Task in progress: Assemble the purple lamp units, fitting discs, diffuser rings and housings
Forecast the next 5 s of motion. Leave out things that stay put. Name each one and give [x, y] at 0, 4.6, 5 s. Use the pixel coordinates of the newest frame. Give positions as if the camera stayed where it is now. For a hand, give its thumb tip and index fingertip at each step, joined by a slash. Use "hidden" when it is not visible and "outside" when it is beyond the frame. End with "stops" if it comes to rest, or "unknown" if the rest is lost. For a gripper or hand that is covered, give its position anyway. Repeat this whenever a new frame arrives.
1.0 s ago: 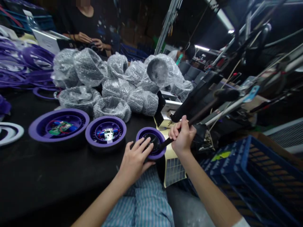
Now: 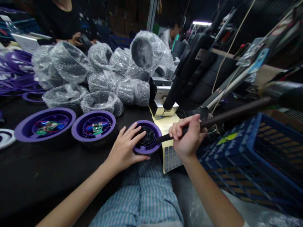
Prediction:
hammer with dark handle: [218, 119] [163, 131] [167, 127]
purple-rimmed lamp housing: [146, 137] [138, 108] [138, 108]
black glossy disc with red wire: hidden [40, 134] [92, 130]
left hand: [147, 156]/[146, 133] [13, 115]/[24, 107] [81, 117]/[85, 112]
right hand: [198, 114]/[183, 128] [166, 123]/[172, 120] [114, 127]/[107, 125]

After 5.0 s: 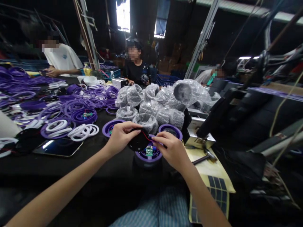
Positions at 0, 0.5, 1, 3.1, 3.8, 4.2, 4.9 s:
black glossy disc with red wire: [139, 141] [148, 126] [145, 134] [149, 135] stops
left hand: [141, 131]/[143, 128] [147, 124]/[149, 125] [143, 132]/[145, 131] unknown
right hand: [155, 143]/[151, 140] [151, 141]/[150, 143] [150, 144]/[150, 145] [152, 145]/[151, 148] [152, 146]/[150, 148] [152, 146]/[149, 148] [154, 146]/[156, 137]

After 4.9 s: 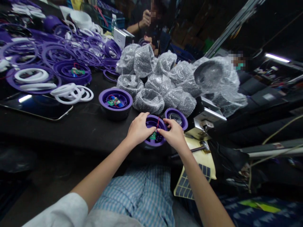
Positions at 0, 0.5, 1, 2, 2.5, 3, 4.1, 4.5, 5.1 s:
left hand: [154, 126]/[150, 113] [154, 126]/[152, 114] [153, 125]/[152, 115] [153, 125]/[152, 115] [153, 124]/[152, 115] [153, 124]/[152, 115] [152, 124]/[151, 117] [150, 123]/[150, 116] [147, 120]/[150, 117]
right hand: [158, 129]/[162, 120] [159, 127]/[160, 118] [164, 134]/[160, 134] [163, 133]/[160, 132] [160, 134]/[159, 139] [160, 132]/[158, 133] [159, 137]/[159, 141] [160, 138]/[161, 136] [160, 134]/[163, 137]

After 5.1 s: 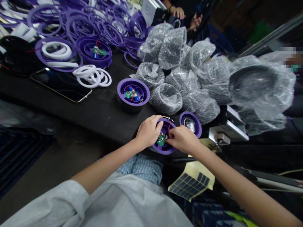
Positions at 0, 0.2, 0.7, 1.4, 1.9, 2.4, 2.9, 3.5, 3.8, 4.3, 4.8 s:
black glossy disc with red wire: [167, 118] [167, 118] [167, 118] [167, 118] [167, 118] [166, 117] [165, 112] [168, 136] [163, 136] [164, 136] [170, 135]
left hand: [162, 122]/[165, 119] [163, 129]/[162, 130] [159, 135]/[158, 135] [160, 132]/[167, 126] [157, 134]/[173, 115] [158, 137]/[166, 109] [170, 131]/[164, 110] [166, 129]/[165, 115] [162, 128]/[164, 118] [155, 121]/[161, 109] [140, 121]/[142, 118]
right hand: [170, 139]/[173, 142] [170, 139]/[171, 141] [169, 139]/[168, 138] [168, 140]/[168, 136] [170, 138]/[166, 134] [177, 123]/[178, 122] [173, 119]/[170, 117] [180, 141]/[177, 136] [166, 150]/[169, 139] [162, 142]/[166, 128] [163, 141]/[167, 127]

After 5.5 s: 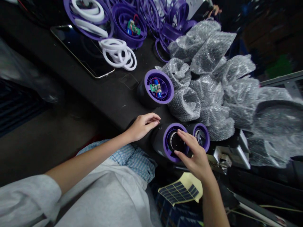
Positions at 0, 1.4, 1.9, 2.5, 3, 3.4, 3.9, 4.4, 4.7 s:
hammer with dark handle: [207, 177] [207, 177] [207, 177] [211, 192] [212, 225] outside outside [292, 203] outside
purple-rimmed lamp housing: [175, 143] [176, 143] [176, 145] [175, 147] [176, 148] [180, 150] [180, 149] [179, 151] [176, 150]
black glossy disc with red wire: [178, 143] [175, 141] [175, 143] [174, 145] [175, 147] [179, 149] [179, 148] [178, 149] [176, 149]
left hand: [158, 123]/[161, 120] [172, 149]/[180, 132] [173, 150]/[184, 140] [173, 154]/[183, 140] [176, 156]/[185, 142] [180, 158]/[186, 142] [181, 158]/[187, 142] [180, 159]/[188, 143] [157, 161]/[184, 146]
right hand: [176, 149]/[177, 132] [175, 149]/[180, 131] [206, 180]/[198, 183] [201, 186]/[194, 179] [184, 211]/[184, 207] [281, 216]/[300, 225] [277, 188]/[233, 184] [251, 167]/[223, 170] outside/[256, 201]

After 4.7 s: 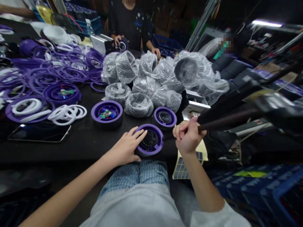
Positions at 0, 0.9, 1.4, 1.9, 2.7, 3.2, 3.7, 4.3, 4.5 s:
hammer with dark handle: [220, 122] [183, 117] [206, 151] [201, 135] [186, 122] [179, 116] [226, 135] [214, 131] [201, 126]
purple-rimmed lamp housing: [149, 139] [154, 138] [147, 144] [157, 137] stops
black glossy disc with red wire: [149, 139] [155, 137] [148, 142] [158, 137] stops
left hand: [141, 159]/[150, 133] [159, 151]/[154, 139] [135, 149]/[144, 143] [156, 151]/[154, 137] [153, 151]/[155, 137] [153, 152]/[156, 138] [146, 148]/[156, 136] [158, 153]/[156, 139] [160, 153]/[157, 139]
right hand: [195, 116]/[183, 132] [170, 119]/[164, 131] [225, 146]/[202, 158] [211, 142]/[190, 150] [184, 121]/[174, 133] [168, 120]/[164, 132] [202, 121]/[190, 137] [195, 123]/[183, 137] [185, 121]/[175, 134]

